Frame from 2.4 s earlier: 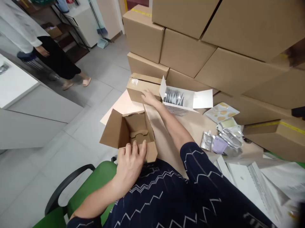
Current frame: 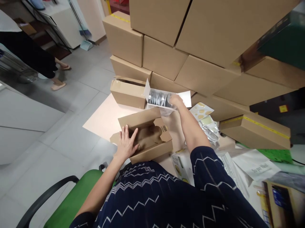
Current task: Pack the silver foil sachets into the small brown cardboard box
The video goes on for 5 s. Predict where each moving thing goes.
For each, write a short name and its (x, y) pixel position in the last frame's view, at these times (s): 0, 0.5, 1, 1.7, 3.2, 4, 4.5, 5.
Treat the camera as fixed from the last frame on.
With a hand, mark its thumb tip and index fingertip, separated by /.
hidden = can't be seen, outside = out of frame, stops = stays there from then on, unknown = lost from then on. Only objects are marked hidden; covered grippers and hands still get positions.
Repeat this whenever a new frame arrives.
silver foil sachet: (168, 100) (149, 121) (134, 146) hidden hidden hidden hidden hidden
silver foil sachet: hidden hidden hidden (165, 101) (134, 144) hidden hidden hidden
silver foil sachet: hidden hidden hidden hidden hidden (163, 99) (161, 100) (175, 89)
left hand: (137, 143)/(137, 129) (122, 135)/(125, 128) (131, 143)/(136, 137) (132, 145)/(132, 149) (133, 144)/(136, 139) (133, 144)/(132, 145) stops
right hand: (171, 102)/(170, 102) (160, 119)/(160, 124) (131, 146)/(133, 149) (164, 104)/(166, 106) (134, 146)/(134, 149) (163, 100)/(164, 96) (161, 105)/(163, 98) (183, 84)/(184, 87)

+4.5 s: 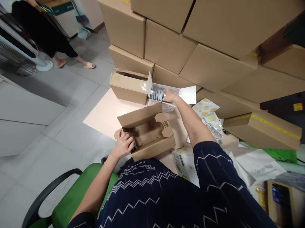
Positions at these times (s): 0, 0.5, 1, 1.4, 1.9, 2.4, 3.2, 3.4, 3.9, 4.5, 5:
silver foil sachet: (163, 95) (179, 84) (139, 133) (135, 142) hidden hidden hidden hidden hidden hidden hidden
small silver foil sachet: (192, 137) (192, 137) (192, 137) (192, 137) (192, 137) (189, 135) (144, 133) (138, 137) hidden hidden hidden
left hand: (133, 141)/(133, 142) (131, 143)/(132, 144) (131, 141)/(134, 135) (131, 141)/(137, 134) (132, 140)/(135, 137) (132, 140)/(136, 138) (132, 141)/(136, 139) (133, 142)/(138, 137) (139, 143)/(141, 141) (138, 142)/(139, 142) unknown
right hand: (164, 101)/(165, 93) (189, 79)/(189, 82) (145, 131)/(143, 131) (132, 140)/(132, 140) (190, 120)/(193, 123) (182, 127)/(184, 129) (147, 132)/(145, 130) (138, 138)/(138, 138) (145, 139)/(144, 139) (164, 96)/(166, 98) (166, 99)/(168, 101)

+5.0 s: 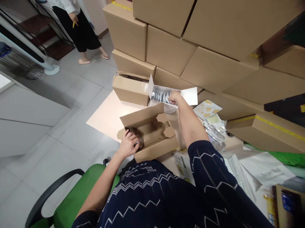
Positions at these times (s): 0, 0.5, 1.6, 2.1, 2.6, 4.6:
silver foil sachet: (168, 98) (182, 86) (140, 136) (141, 134) (141, 135) hidden
silver foil sachet: hidden hidden hidden (173, 100) (166, 96) (145, 134)
white sachet with yellow pattern: (207, 110) (207, 110) (207, 110) (207, 110) (207, 110) (201, 108)
right hand: (168, 100)/(170, 102) (188, 84)/(190, 90) (153, 113)/(155, 115) (172, 98)/(174, 99) (170, 94)/(169, 95) (204, 108)/(206, 109)

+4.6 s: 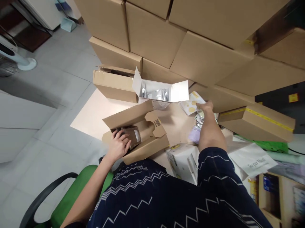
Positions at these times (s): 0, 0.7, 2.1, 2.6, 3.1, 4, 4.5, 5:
white sachet with yellow pattern: (192, 103) (151, 132) (134, 134) (134, 135) (135, 135) hidden hidden hidden
silver foil sachet: hidden hidden hidden hidden (147, 129) (140, 133) stops
lilac sachet: (194, 136) (194, 136) (194, 136) (194, 136) (194, 136) (194, 136) (181, 129) (172, 125)
left hand: (130, 141)/(130, 141) (130, 142)/(131, 142) (135, 143)/(134, 143) (135, 143)/(134, 144) (134, 142)/(135, 140) (137, 137)/(142, 136) (138, 138)/(140, 138) (138, 138)/(140, 138)
right hand: (195, 104)/(196, 104) (161, 136)/(161, 140) (150, 86)/(153, 89) unknown

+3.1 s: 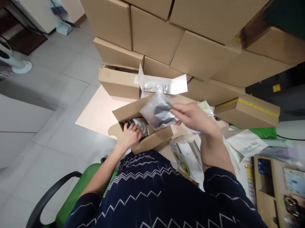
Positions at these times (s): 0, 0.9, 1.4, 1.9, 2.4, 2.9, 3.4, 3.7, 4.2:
silver foil sachet: (158, 111) (146, 124) (146, 123) (146, 124) (146, 124) hidden hidden hidden hidden
lilac sachet: (195, 125) (195, 125) (182, 121) (173, 118) (177, 101) (146, 124) (147, 124) (150, 123) (150, 123)
left hand: (141, 132)/(142, 131) (143, 128)/(147, 128) (144, 129)/(146, 129) (144, 129)/(145, 130) (145, 129)/(146, 130) (145, 129)/(145, 129) (145, 129)/(150, 126) (148, 130)/(148, 131) (149, 130)/(148, 131)

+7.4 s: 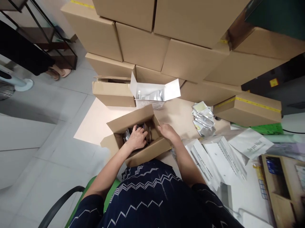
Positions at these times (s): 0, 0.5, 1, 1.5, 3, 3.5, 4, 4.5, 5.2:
silver foil sachet: hidden (154, 96) (151, 93) (157, 123) (148, 131) hidden hidden hidden hidden
silver foil sachet: hidden hidden hidden hidden (152, 95) (158, 118) (150, 133) (148, 131) (148, 131)
left hand: (145, 140)/(146, 137) (145, 141)/(146, 137) (146, 141)/(146, 137) (145, 140)/(146, 135) (146, 141)/(149, 133) (146, 140)/(149, 133) (153, 132)/(154, 134) (152, 139)/(150, 139) (153, 139)/(150, 139)
right hand: (159, 126)/(161, 128) (152, 89)/(156, 93) (153, 90)/(153, 93) (165, 121)/(166, 124) (150, 99)/(152, 99) (166, 118)/(168, 120) (156, 141)/(158, 141) (158, 101)/(156, 96) (158, 93)/(156, 92)

